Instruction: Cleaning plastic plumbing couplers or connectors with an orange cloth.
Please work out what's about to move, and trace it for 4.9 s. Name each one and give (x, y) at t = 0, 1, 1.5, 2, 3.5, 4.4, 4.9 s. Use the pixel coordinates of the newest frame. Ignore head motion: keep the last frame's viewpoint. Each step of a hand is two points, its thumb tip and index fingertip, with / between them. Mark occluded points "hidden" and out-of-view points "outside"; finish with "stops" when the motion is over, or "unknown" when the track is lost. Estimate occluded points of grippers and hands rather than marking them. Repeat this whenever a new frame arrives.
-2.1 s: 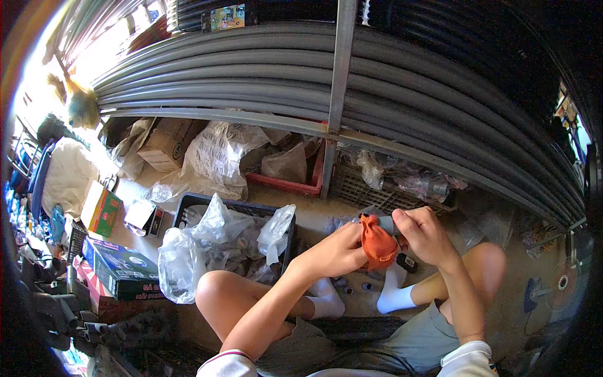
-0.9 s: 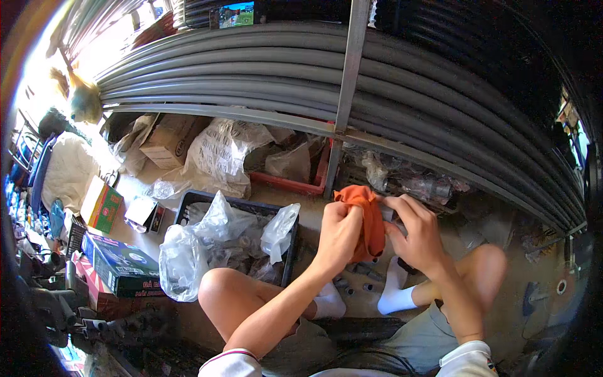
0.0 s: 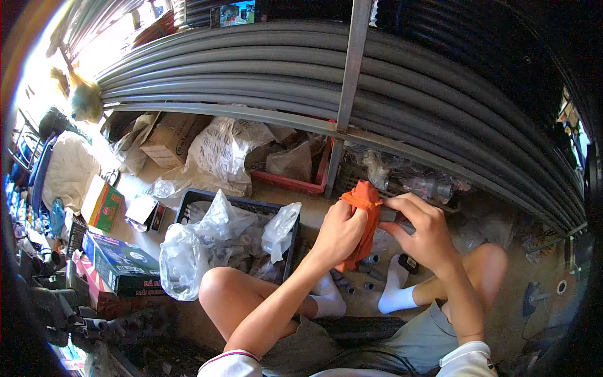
orange cloth: (364, 217) (369, 208) (369, 204) (370, 208) (379, 224) stops
gray plastic coupler: (388, 214) (391, 214) (392, 218) (393, 222) (397, 208) (394, 204) (392, 201)
left hand: (362, 207)/(367, 202) (371, 207)/(373, 208) (372, 210)/(374, 205) (374, 214)/(379, 208) (382, 229)/(386, 222) (375, 223)/(374, 232) (378, 230)/(380, 231)
right hand: (386, 224)/(389, 201) (384, 223)/(395, 214) (383, 226)/(394, 219) (380, 232)/(393, 222) (395, 216)/(401, 205) (391, 214)/(394, 221) (394, 204)/(395, 195)

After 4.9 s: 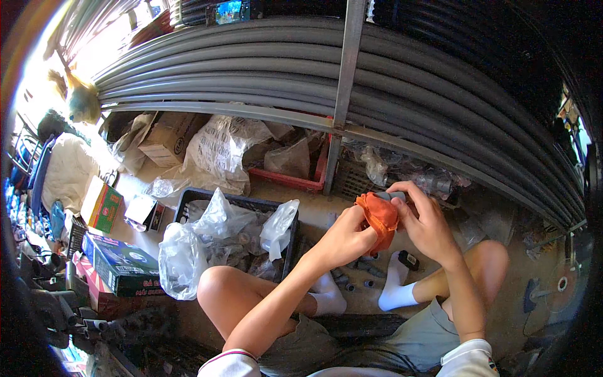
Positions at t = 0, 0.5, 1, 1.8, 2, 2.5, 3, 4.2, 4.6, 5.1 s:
orange cloth: (380, 218) (368, 275) (267, 170) (257, 190) (247, 193) (263, 197) (328, 174) (319, 181) (327, 188) (335, 203)
gray plastic coupler: (390, 198) (404, 210) (382, 233) hidden hidden hidden hidden hidden hidden hidden
gray plastic coupler: hidden hidden hidden hidden hidden hidden (397, 148) (381, 149) (367, 178) (368, 185)
left hand: (376, 227)/(379, 228) (381, 226)/(391, 233) (233, 166)/(265, 118) (216, 163)/(231, 134) (216, 165)/(231, 137) (257, 161)/(268, 145) (336, 172)/(327, 156) (334, 193)/(307, 152) (355, 200)/(337, 171) (352, 200)/(343, 172)
right hand: (393, 200)/(394, 191) (396, 213)/(399, 203) (382, 237)/(387, 229) (369, 227)/(368, 223) (343, 234)/(345, 228) (371, 233)/(374, 224) (402, 156)/(410, 138) (383, 163)/(390, 135) (368, 191)/(379, 164) (365, 199)/(378, 175)

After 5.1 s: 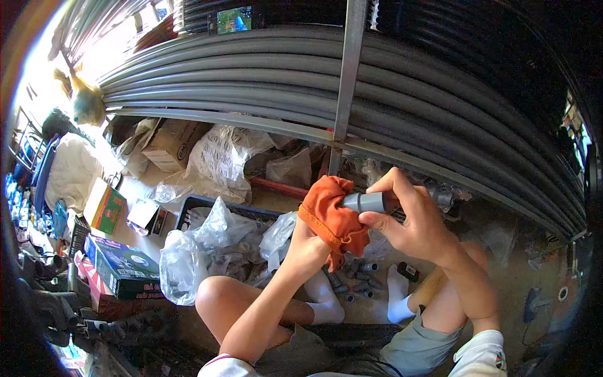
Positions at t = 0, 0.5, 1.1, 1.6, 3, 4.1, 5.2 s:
orange cloth: (332, 219) (325, 215) (328, 213) (330, 212) (339, 218) stops
gray plastic coupler: (364, 203) (354, 199) (360, 203) (362, 201) (365, 201) (377, 206) (370, 204)
left hand: (349, 216)/(341, 188) (330, 210)/(333, 181) (335, 205)/(337, 185) (338, 206)/(341, 184) (344, 211)/(347, 189) (370, 231)/(361, 193) (364, 226)/(362, 195)
right hand: (360, 217)/(375, 193) (358, 214)/(362, 192) (356, 218)/(371, 193) (359, 217)/(374, 192) (354, 213)/(363, 192) (370, 185)/(383, 194) (371, 186)/(385, 204)

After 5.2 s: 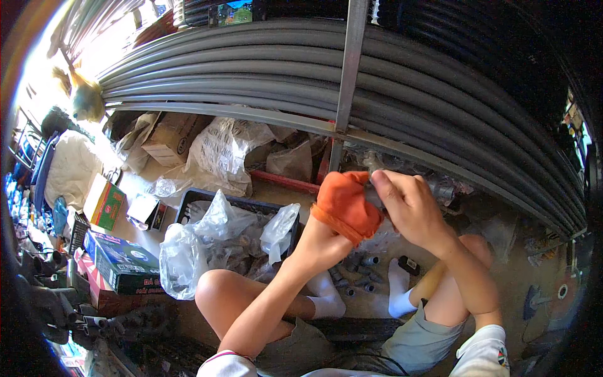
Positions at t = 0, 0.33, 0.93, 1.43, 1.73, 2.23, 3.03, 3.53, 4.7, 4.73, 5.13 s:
orange cloth: (346, 205) (347, 205) (341, 203) (349, 206) (345, 208) (357, 218) (368, 253) (344, 214) (335, 210) (334, 210) (336, 215)
gray plastic coupler: (374, 194) (371, 194) hidden hidden hidden (376, 195) (392, 224) (375, 202) (364, 185) (363, 187) (373, 196)
left hand: (368, 216)/(366, 185) (368, 213)/(366, 190) (358, 197)/(359, 185) (367, 218)/(367, 190) (364, 213)/(362, 189) (366, 216)/(364, 184) (367, 239)/(376, 204) (374, 235)/(378, 210) (350, 209)/(344, 179) (349, 211)/(344, 178) (364, 224)/(364, 193)
right hand: (375, 175)/(389, 195) (372, 178)/(382, 201) (362, 187)/(374, 206) (371, 182)/(382, 205) (366, 186)/(375, 208) (376, 177)/(385, 178) (397, 212)/(399, 205) (375, 177)/(383, 191) (379, 190)/(375, 172) (379, 191)/(375, 169) (378, 182)/(389, 201)

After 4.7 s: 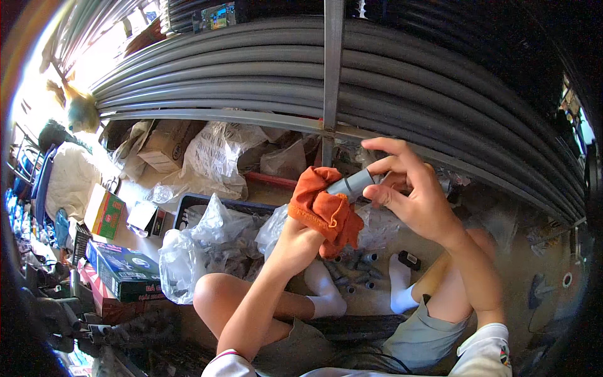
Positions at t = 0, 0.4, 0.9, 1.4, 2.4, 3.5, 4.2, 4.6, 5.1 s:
orange cloth: (323, 209) (325, 214) (319, 200) (334, 208) (333, 214) (327, 211) (317, 219) (322, 227) (325, 225)
gray plastic coupler: (351, 185) (363, 193) (351, 176) (361, 189) (360, 188) (373, 184) (352, 220) (349, 222) (354, 235)
left hand: (339, 210)/(333, 177) (355, 222)/(351, 191) (339, 201)/(326, 169) (359, 227)/(347, 184) (348, 211)/(344, 180) (333, 192)/(334, 181) (353, 232)/(348, 197) (359, 227)/(342, 210) (349, 228)/(342, 216)
right hand: (366, 188)/(362, 166) (367, 179)/(380, 198) (363, 184)/(365, 163) (368, 182)/(374, 185) (364, 191)/(377, 185) (382, 186)/(387, 173) (362, 215)/(358, 210) (352, 221)/(354, 216) (354, 226)/(367, 230)

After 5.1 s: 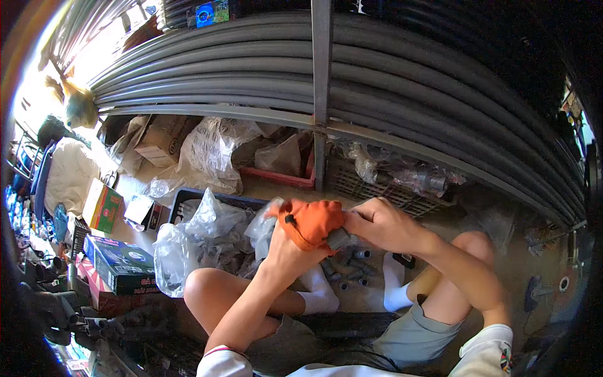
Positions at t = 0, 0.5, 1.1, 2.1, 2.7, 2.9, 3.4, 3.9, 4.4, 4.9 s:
orange cloth: (310, 222) (306, 293) (308, 245) (319, 245) (327, 243) (328, 233) (320, 223) (324, 258) (323, 239) (321, 229)
gray plastic coupler: (339, 234) (338, 222) (294, 201) (313, 209) (330, 214) (341, 221) (339, 213) (339, 219) (341, 217) (346, 226)
left hand: (334, 225)/(327, 214) (345, 223)/(350, 229) (290, 197)/(303, 206) (310, 205)/(314, 197) (337, 223)/(338, 215) (345, 232)/(345, 223) (345, 224)/(344, 207) (342, 221)/(348, 211) (343, 222)/(344, 218) (345, 231)/(343, 231)
right hand: (338, 225)/(353, 228) (356, 224)/(353, 202) (457, 154)/(428, 202) (398, 143)/(403, 186) (376, 163)/(374, 198) (345, 208)/(356, 202) (345, 211)/(356, 206) (354, 222)/(346, 202) (350, 216)/(348, 203) (349, 212)/(362, 210)

